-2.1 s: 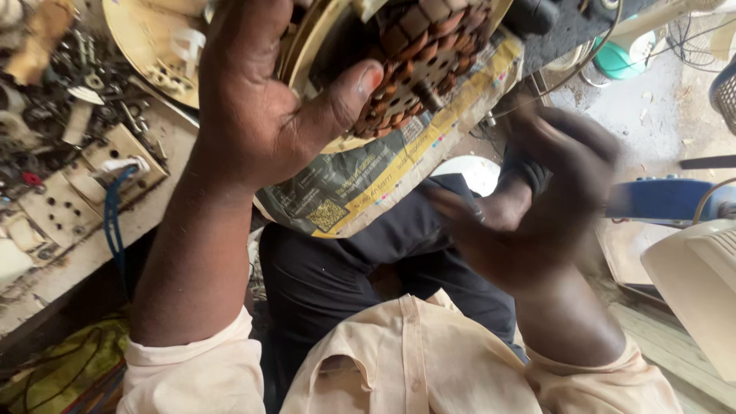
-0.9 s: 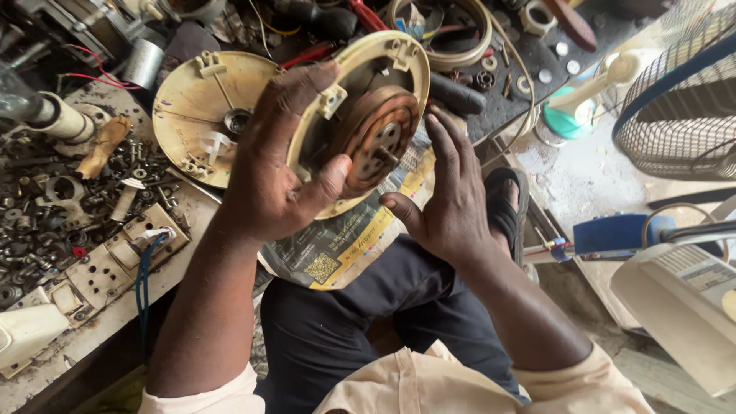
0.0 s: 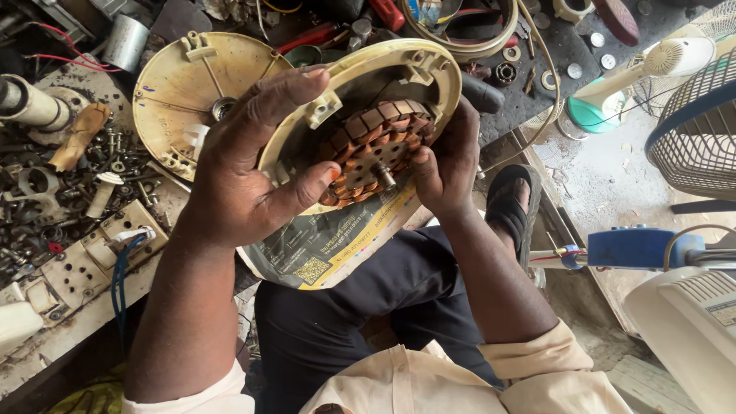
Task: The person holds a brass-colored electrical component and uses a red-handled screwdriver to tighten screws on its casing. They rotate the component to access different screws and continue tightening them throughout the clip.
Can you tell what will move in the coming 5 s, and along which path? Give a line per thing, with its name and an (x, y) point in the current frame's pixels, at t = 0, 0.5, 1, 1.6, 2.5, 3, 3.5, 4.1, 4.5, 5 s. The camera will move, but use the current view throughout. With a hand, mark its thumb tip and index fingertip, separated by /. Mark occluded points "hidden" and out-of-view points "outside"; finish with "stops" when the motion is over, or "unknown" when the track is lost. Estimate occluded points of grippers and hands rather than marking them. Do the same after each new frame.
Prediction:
brass-colored fan motor housing with copper coils: (366, 129) (367, 130) (354, 143) (359, 145) (363, 142) (337, 149) (324, 159) (342, 161) (378, 200) (384, 231)
left hand: (337, 171)/(316, 90) (332, 176)/(310, 96) (326, 190)/(290, 103) (329, 196)/(312, 109) (335, 199)/(297, 116) (335, 199)/(292, 122) (344, 208)/(283, 111) (335, 213)/(312, 119) (339, 237)/(373, 200) (363, 287)/(399, 232)
right hand: (419, 153)/(444, 92) (420, 158)/(443, 97) (423, 179)/(430, 99) (422, 176)/(429, 104) (426, 173)/(443, 105) (336, 218)/(328, 174) (381, 233)/(427, 164) (423, 221)/(468, 160) (484, 187)/(503, 125) (430, 57)/(439, 28)

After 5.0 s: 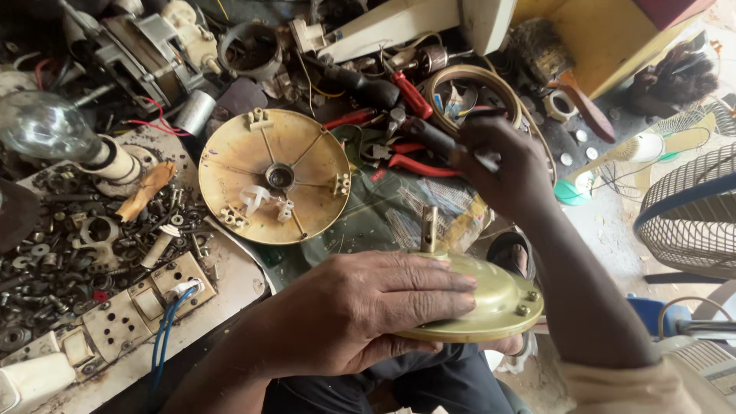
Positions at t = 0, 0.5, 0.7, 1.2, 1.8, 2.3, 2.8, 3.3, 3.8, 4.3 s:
brass-colored fan motor housing with copper coils: (454, 301) (433, 295) (432, 286) (430, 273) (439, 282) (444, 291) (438, 288) stops
red-handled screwdriver: (405, 87) (391, 89) (398, 91) (590, 118) outside (581, 381) (542, 348) (546, 356) (571, 382) (558, 377)
left hand: (435, 351)/(471, 303) (425, 337)/(452, 292) (431, 322)/(458, 277) (427, 309)/(449, 260) (434, 322)/(440, 252) (443, 332)/(450, 265) (437, 329)/(444, 263) (436, 330)/(441, 263) stops
right hand: (459, 152)/(467, 132) (398, 102)/(409, 84) (406, 102)/(416, 75) (582, 128)/(617, 111) (622, 386)/(666, 366) (575, 386)/(617, 363) (528, 374)/(569, 358) (520, 376)/(562, 365) (522, 380)/(568, 368) (516, 377)/(561, 364)

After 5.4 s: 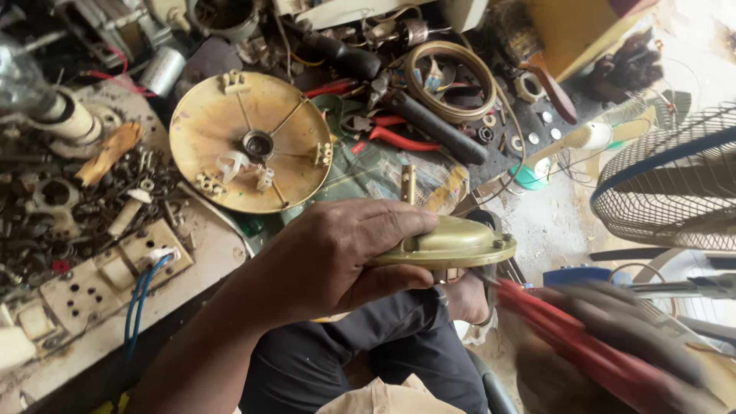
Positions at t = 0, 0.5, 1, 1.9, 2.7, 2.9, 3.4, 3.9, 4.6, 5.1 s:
brass-colored fan motor housing with copper coils: (435, 244) (432, 242) (435, 246) (427, 243) (438, 239) (441, 238) (433, 236) (442, 241) (416, 255) (413, 270)
red-handled screwdriver: (541, 319) (514, 302) (564, 335) (551, 342) (506, 291) (563, 338) (496, 281) (572, 309) (476, 312) (475, 306)
left hand: (426, 286)/(430, 220) (428, 285)/(430, 218) (427, 285)/(432, 221) (421, 286)/(426, 220) (433, 279)/(434, 217) (434, 279)/(435, 215) (430, 277)/(431, 215) (430, 273)/(437, 212) (386, 303)/(373, 237) (410, 325)/(377, 261)
right hand: (536, 348)/(588, 315) (512, 333)/(550, 307) (571, 364)/(600, 314) (569, 366)/(620, 322) (505, 324)/(553, 282) (507, 323)/(550, 278) (518, 317)/(553, 263) (544, 284)/(565, 244) (446, 281)/(498, 269) (442, 279)/(496, 268)

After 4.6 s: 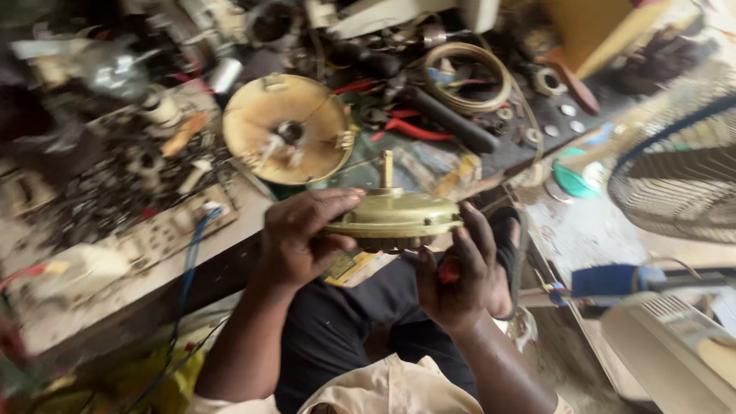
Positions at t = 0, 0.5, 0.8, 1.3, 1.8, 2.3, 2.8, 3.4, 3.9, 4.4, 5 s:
brass-colored fan motor housing with copper coils: (393, 215) (393, 229) (392, 229) (390, 226) (390, 222) (387, 223) (388, 227) (388, 228) (383, 226) stops
red-handled screwdriver: (449, 271) (453, 271) (452, 273) (455, 269) (477, 287) (541, 337) (487, 308) (467, 291) (463, 297) (478, 315) (476, 305)
left hand: (361, 244)/(357, 197) (379, 264)/(359, 215) (376, 261)/(356, 215) (372, 256)/(351, 212) (368, 249)/(348, 208) (371, 256)/(347, 210) (375, 261)/(353, 214) (375, 260)/(351, 213) (367, 260)/(345, 215) stops
right hand: (428, 249)/(462, 229) (428, 251)/(466, 233) (424, 255)/(465, 233) (422, 248)/(462, 227) (472, 279)/(474, 262) (539, 351)/(585, 307) (477, 306)/(512, 286) (459, 300)/(476, 272) (467, 313)/(492, 286) (461, 307)/(478, 283) (459, 301)/(475, 281)

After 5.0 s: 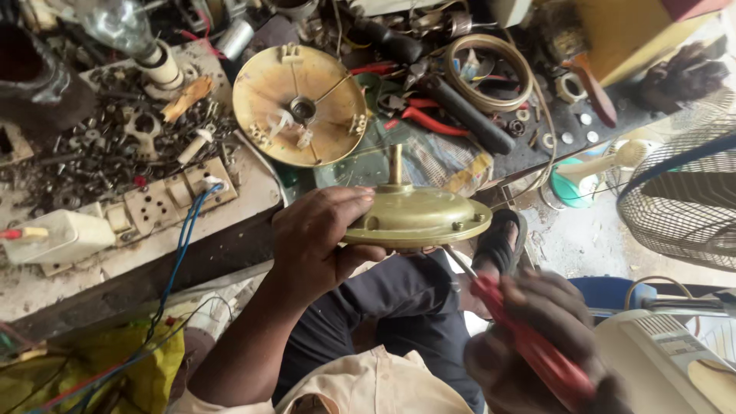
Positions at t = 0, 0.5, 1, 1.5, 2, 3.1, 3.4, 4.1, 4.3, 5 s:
red-handled screwdriver: (506, 316) (465, 289) (505, 319) (471, 296) (510, 309) (441, 296) (434, 297) (441, 300) (428, 309) (440, 306)
right hand: (486, 310)/(507, 291) (453, 313)/(467, 283) (475, 313)/(501, 288) (460, 289)/(504, 274) (483, 302)/(516, 278) (420, 276)/(436, 262) (413, 282)/(428, 264) (419, 281)/(441, 258) (406, 293)/(419, 272) (417, 286)/(437, 261)

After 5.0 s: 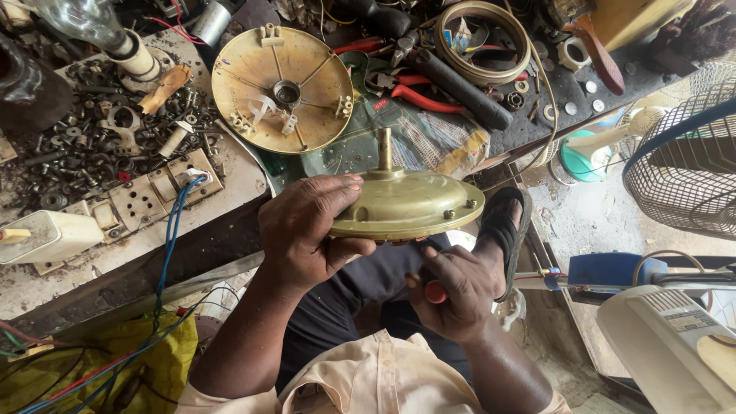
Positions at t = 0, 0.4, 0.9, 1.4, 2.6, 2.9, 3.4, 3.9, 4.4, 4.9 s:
red-handled screwdriver: (435, 292) (435, 278) (441, 269) (442, 268) (559, 343) (552, 343) (433, 267) (554, 333) (523, 318) (475, 285)
left hand: (379, 250)/(355, 188) (381, 251)/(355, 188) (378, 251)/(353, 188) (379, 250)/(355, 187) (385, 252)/(359, 191) (385, 252)/(360, 190) (385, 250)/(354, 187) (395, 253)/(360, 189) stops
right hand: (412, 272)/(430, 246) (411, 263)/(431, 233) (418, 256)/(442, 226) (417, 255)/(448, 223) (582, 339)/(559, 315) (526, 336)/(539, 297) (411, 269)/(438, 224) (562, 342)/(598, 300) (508, 315)/(535, 287) (456, 297)/(487, 270)

